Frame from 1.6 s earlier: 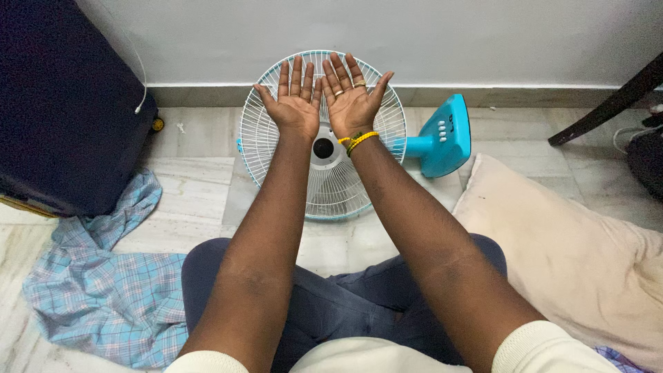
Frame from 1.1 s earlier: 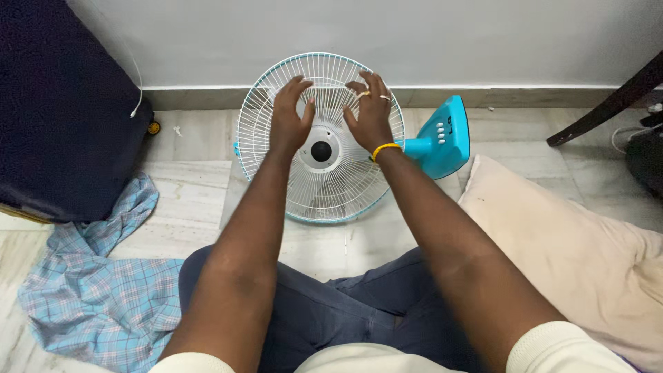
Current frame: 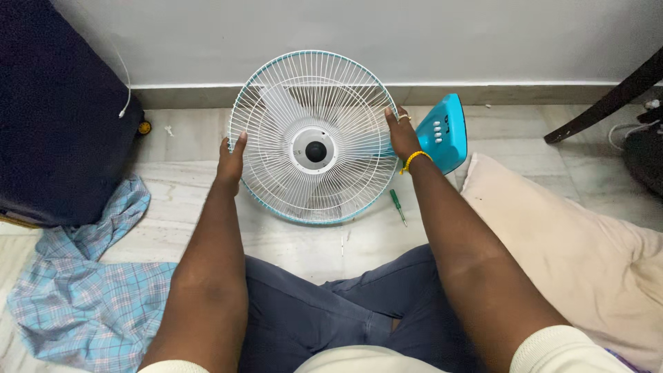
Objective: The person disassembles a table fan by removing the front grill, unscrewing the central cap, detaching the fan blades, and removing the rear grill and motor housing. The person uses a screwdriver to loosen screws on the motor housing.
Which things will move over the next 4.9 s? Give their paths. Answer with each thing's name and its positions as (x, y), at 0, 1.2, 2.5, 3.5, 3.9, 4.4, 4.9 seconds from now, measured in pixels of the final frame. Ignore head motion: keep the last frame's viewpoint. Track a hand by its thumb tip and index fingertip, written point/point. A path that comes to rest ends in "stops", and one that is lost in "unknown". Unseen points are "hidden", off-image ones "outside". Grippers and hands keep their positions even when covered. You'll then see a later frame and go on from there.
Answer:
white wire front fan grill: (314, 138) (318, 143) (283, 121) (245, 59) (286, 115) (241, 117) (195, 139)
turquoise table fan: (339, 147) (342, 150) (333, 159) stops
left hand: (245, 133)/(228, 138) (245, 143)/(232, 146) (185, 119)/(197, 125) (122, 127)/(134, 103) (196, 144)/(215, 140) (168, 169)/(161, 155) (152, 208)/(132, 197)
right hand: (388, 109)/(392, 104) (387, 115)/(396, 107) (370, 87)/(373, 82) outside (373, 58)/(361, 47) (315, 98)/(323, 79) (256, 141)/(270, 104)

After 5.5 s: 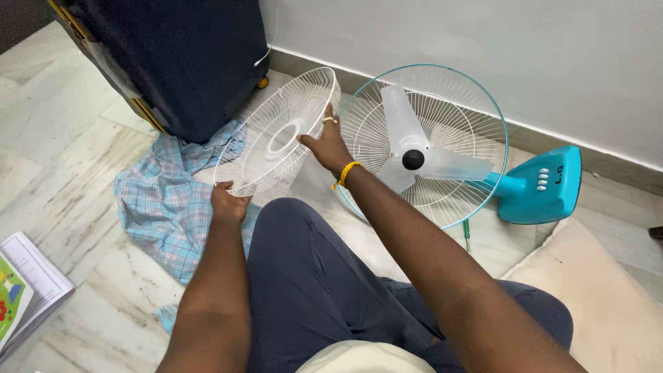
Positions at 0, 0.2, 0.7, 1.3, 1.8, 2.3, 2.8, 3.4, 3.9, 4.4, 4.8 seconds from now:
white wire front fan grill: (280, 134) (272, 138) (268, 147) (268, 139) (277, 134) stops
turquoise table fan: (437, 157) (437, 157) (437, 157) (437, 157) (437, 157) (437, 157) (437, 157) (433, 156) (434, 168) (432, 179) (432, 176)
left hand: (230, 181)/(237, 174) (222, 183)/(220, 174) (225, 192)/(211, 183) (236, 190)/(234, 195) (253, 165)/(226, 183) (298, 136)/(282, 128) (343, 137)/(328, 118) (325, 152)/(315, 134) (325, 156)/(323, 160) (327, 161)/(324, 162) (345, 152)/(324, 127)
right hand: (301, 138)/(333, 103) (297, 134)/(327, 107) (301, 152)/(323, 133) (299, 170)/(330, 131) (320, 161)/(328, 133) (331, 160)/(337, 135) (456, 149)/(471, 122) (488, 184)/(500, 152) (498, 186)/(503, 166) (496, 204)/(508, 184) (479, 185)/(501, 166)

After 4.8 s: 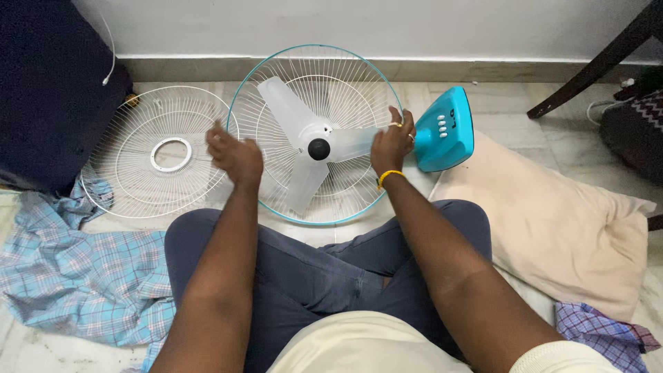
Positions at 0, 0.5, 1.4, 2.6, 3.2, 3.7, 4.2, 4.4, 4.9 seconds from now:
black round blade cap: (319, 149) (320, 138) (312, 136) stops
left hand: (248, 141)/(214, 122) (311, 160)/(309, 131) (312, 168)/(314, 126) (314, 167)/(315, 123) stops
right hand: (383, 134)/(395, 111) (321, 153)/(323, 129) (315, 156)/(321, 143) (312, 153)/(321, 137) (314, 158)/(316, 134) (320, 153)/(325, 150) (311, 145)/(328, 151) (316, 154)/(331, 138) (318, 155)/(325, 145)

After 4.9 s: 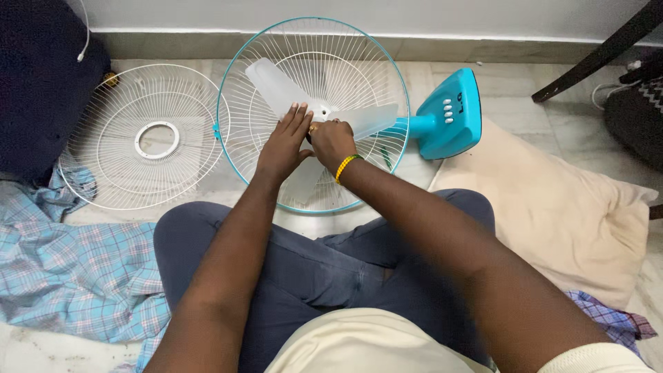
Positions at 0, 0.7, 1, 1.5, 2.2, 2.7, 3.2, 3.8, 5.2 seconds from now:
right hand: (316, 148)/(323, 137) (311, 146)/(326, 138) (320, 140)/(325, 139) (310, 143)/(332, 143) (312, 138)/(326, 141) (307, 134)/(326, 125) (311, 134)/(316, 122) (315, 148)/(311, 132) (313, 145)/(320, 122)

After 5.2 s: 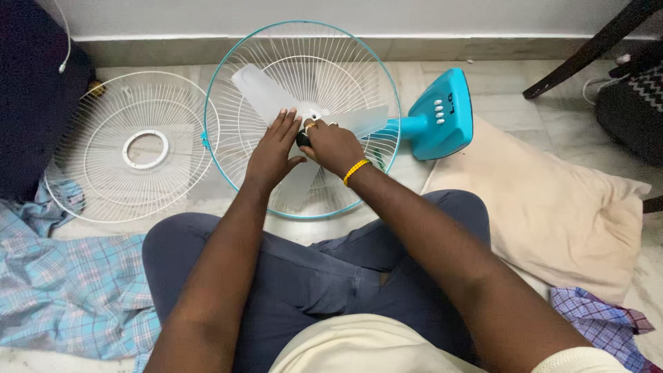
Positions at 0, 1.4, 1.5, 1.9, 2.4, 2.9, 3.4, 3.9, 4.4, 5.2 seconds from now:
right hand: (304, 150)/(311, 128) (307, 153)/(310, 142) (304, 154)/(308, 134) (307, 151)/(303, 146) (305, 156)/(313, 133) (303, 150)/(309, 138) (308, 149)/(307, 145) (310, 154)/(309, 138) stops

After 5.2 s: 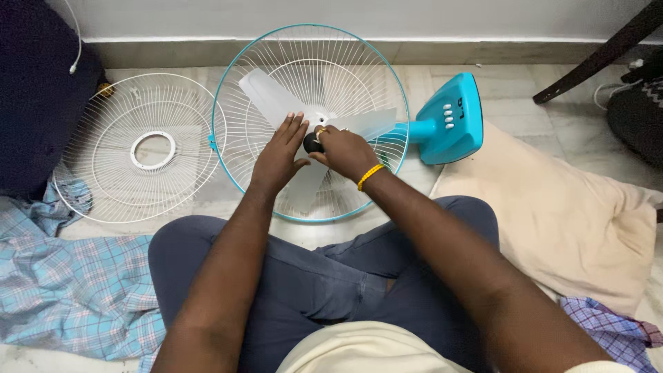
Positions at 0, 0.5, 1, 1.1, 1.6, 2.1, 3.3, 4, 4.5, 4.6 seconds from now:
right hand: (312, 156)/(321, 138) (316, 153)/(315, 150) (320, 156)/(319, 139) (318, 151)/(309, 142) (316, 157)/(321, 136) (319, 154)/(313, 151) (314, 159)/(319, 134) (310, 159)/(316, 137) (316, 155)/(310, 149) (314, 159)/(311, 145)

